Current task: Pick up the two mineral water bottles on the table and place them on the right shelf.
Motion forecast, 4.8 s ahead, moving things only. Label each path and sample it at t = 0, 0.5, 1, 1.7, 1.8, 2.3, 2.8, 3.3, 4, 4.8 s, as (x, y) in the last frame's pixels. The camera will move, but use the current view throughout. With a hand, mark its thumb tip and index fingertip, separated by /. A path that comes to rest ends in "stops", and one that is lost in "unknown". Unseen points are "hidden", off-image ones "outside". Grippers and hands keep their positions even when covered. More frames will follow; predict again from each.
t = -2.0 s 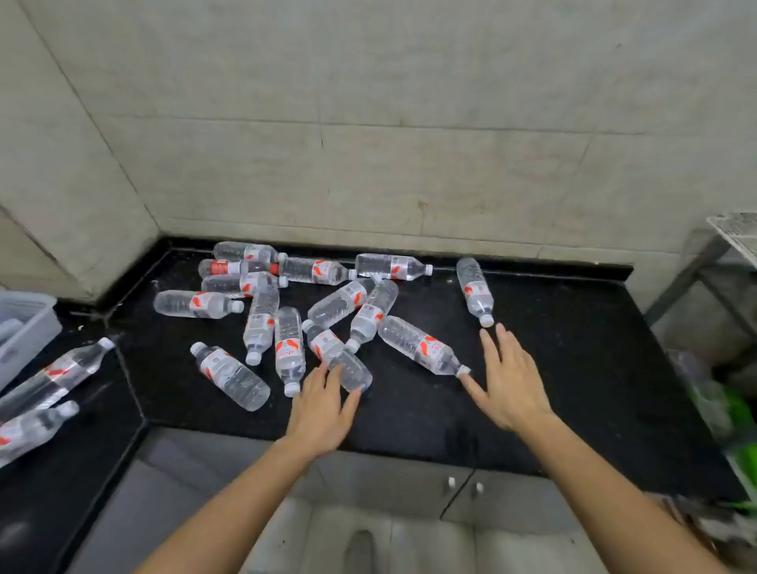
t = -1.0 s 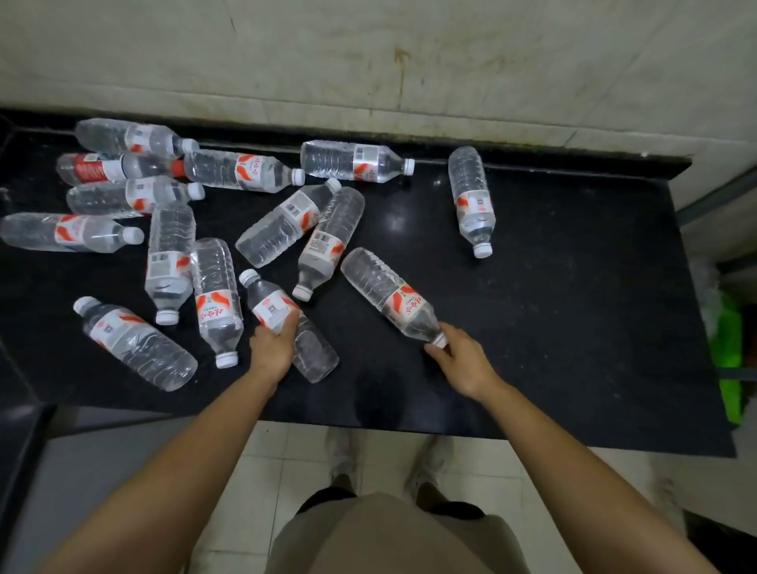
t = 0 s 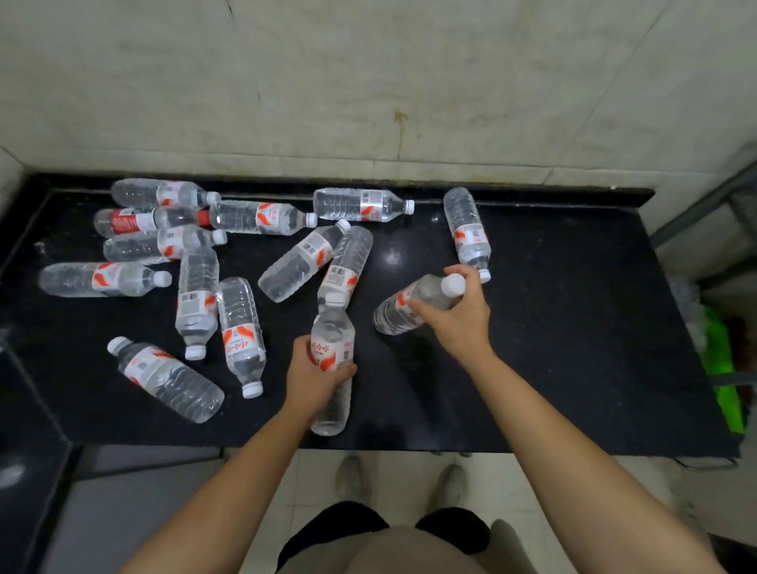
clear water bottle with white cap: (332, 365) (471, 264) outside outside outside outside outside outside outside outside
clear water bottle with white cap: (416, 304) (650, 312) outside outside outside outside outside outside outside outside
left hand: (355, 368)/(324, 341) (498, 277)/(462, 234) outside outside outside outside outside outside outside outside
right hand: (411, 304)/(442, 277) (617, 312)/(684, 279) outside outside outside outside outside outside outside outside

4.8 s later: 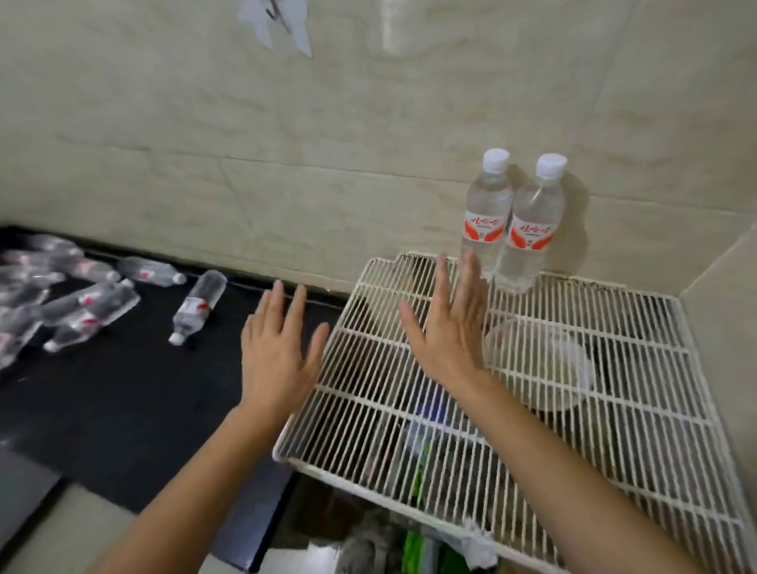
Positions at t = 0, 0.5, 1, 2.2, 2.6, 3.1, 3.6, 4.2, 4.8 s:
clear water bottle with white cap: (95, 317) (95, 317) (95, 317) (81, 311) (30, 330) (23, 333) (8, 347) outside (141, 496)
clear water bottle with white cap: (198, 305) (198, 305) (198, 305) (138, 318) (88, 351) (97, 353) (85, 359) (41, 472) outside
left hand: (320, 327)/(297, 293) (27, 387)/outside outside (47, 341)/(50, 328) (11, 309)/(25, 302) (10, 326)/(13, 312) outside outside outside/(63, 477)
right hand: (402, 301)/(447, 252) (156, 349)/(181, 294) (29, 360)/(54, 320) (90, 345)/(90, 336) (40, 325)/(65, 326) (44, 359)/(71, 328) (21, 351)/(64, 333) outside outside

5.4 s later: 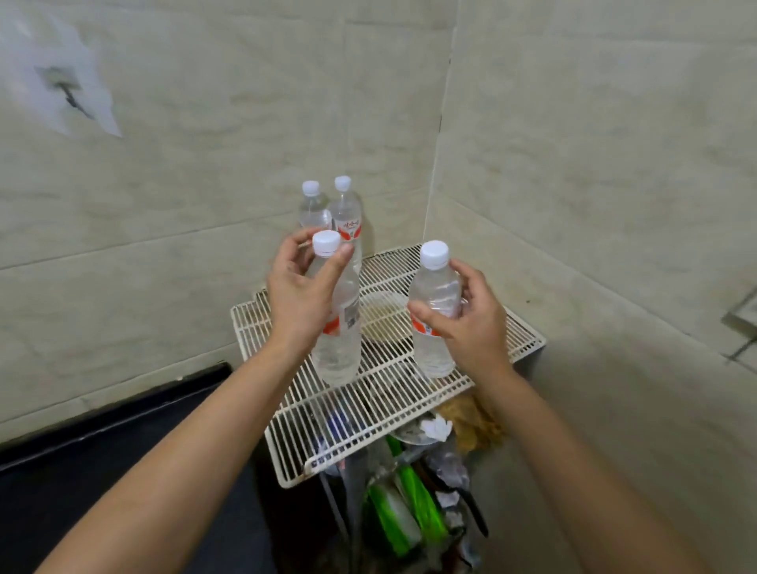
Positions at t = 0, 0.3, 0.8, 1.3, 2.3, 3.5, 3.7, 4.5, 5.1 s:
clear water bottle with white cap: (334, 310) (353, 271) (372, 263) (348, 271) (283, 243) stops
clear water bottle with white cap: (434, 310) (423, 271) (412, 261) (397, 268) (371, 225) stops
left hand: (348, 249)/(327, 235) (364, 225)/(354, 208) (387, 236)/(359, 205) (382, 302)/(350, 282) (296, 272)/(280, 256) (150, 478)/(60, 487) outside unknown
right hand: (412, 304)/(443, 260) (407, 262)/(430, 229) (401, 261)/(407, 225) (398, 306)/(401, 275) (372, 262)/(371, 237) (244, 365)/(235, 309) (136, 457)/(124, 384) outside outside

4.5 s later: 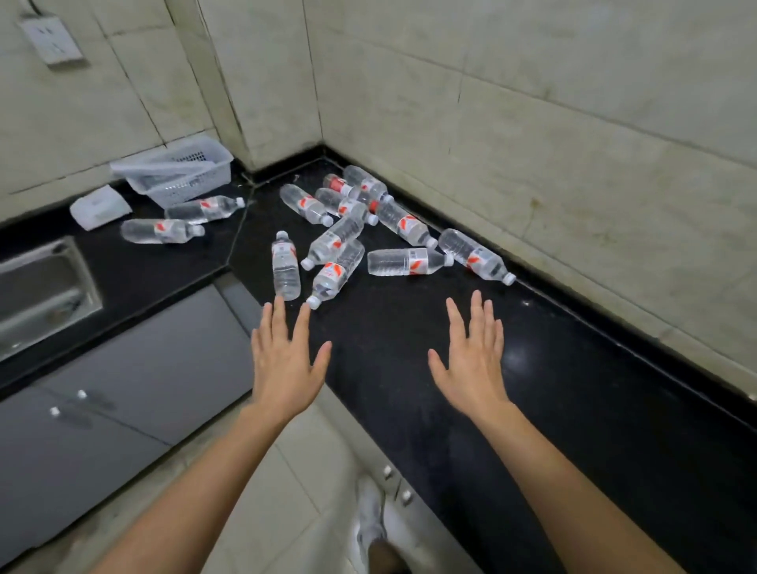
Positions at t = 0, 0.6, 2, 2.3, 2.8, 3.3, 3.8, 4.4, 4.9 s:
clear water bottle with white cap: (285, 266) (285, 266) (289, 255) (301, 260) (355, 218) (503, 317) hidden hidden outside
clear water bottle with white cap: (336, 273) (336, 273) (354, 277) (364, 286) (416, 267) (611, 548) hidden hidden hidden
left hand: (325, 341)/(301, 304) (284, 243)/(254, 246) (301, 268)/(285, 255) (314, 276)/(301, 258) (371, 241)/(370, 216) (536, 301)/(560, 307) unknown
right hand: (434, 350)/(455, 300) (358, 267)/(360, 238) (335, 283)/(365, 269) (345, 284)/(378, 283) (410, 237)/(441, 251) (725, 546)/(696, 525) unknown

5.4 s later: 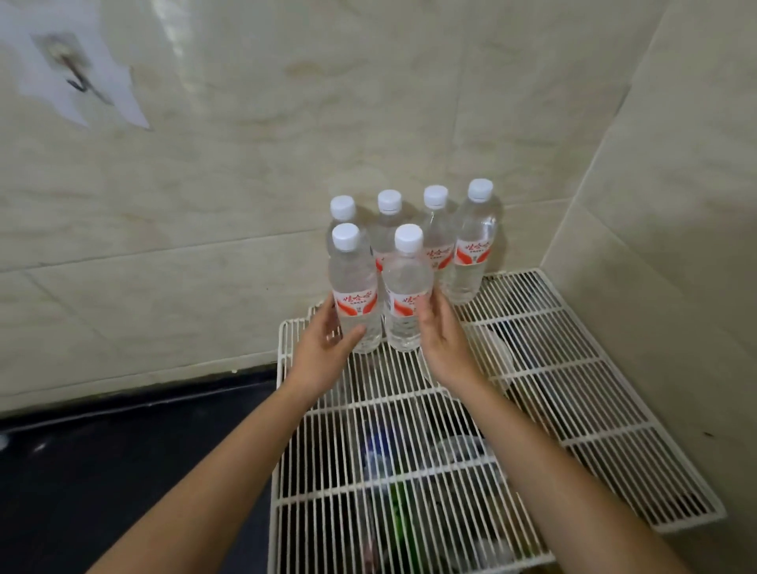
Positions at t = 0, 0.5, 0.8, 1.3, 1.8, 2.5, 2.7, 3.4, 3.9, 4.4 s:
left hand: (366, 326)/(352, 294) (356, 341)/(350, 316) (346, 372)/(329, 340) (188, 535)/(151, 505) outside outside outside outside outside outside
right hand: (411, 299)/(414, 276) (398, 340)/(411, 304) (390, 369)/(429, 316) (308, 414)/(325, 352) outside outside outside outside outside outside

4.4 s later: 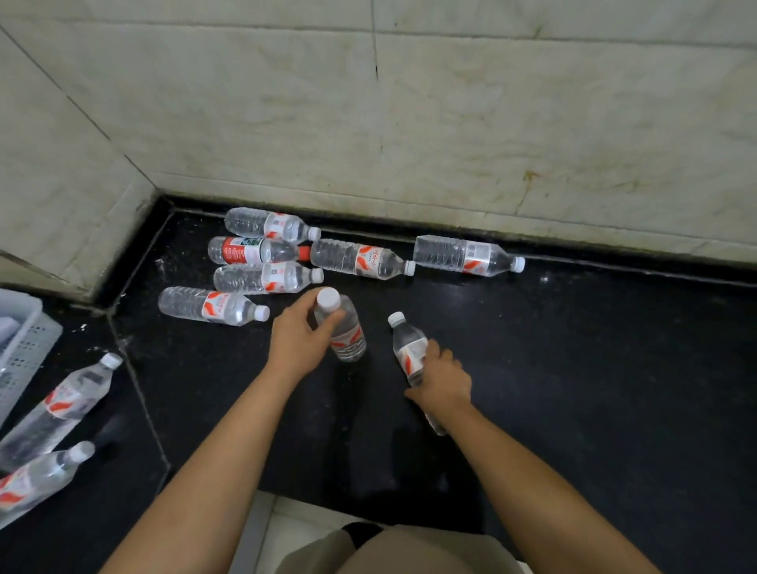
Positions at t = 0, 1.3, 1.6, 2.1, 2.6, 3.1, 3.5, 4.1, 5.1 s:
clear water bottle with white cap: (341, 324) (439, 361) (626, 468) outside outside outside outside outside outside
clear water bottle with white cap: (419, 369) (550, 462) outside outside outside outside outside outside outside
left hand: (341, 314)/(332, 290) (470, 347)/(449, 318) (736, 435)/(683, 417) unknown
right hand: (403, 393)/(433, 344) (529, 432)/(551, 428) outside unknown

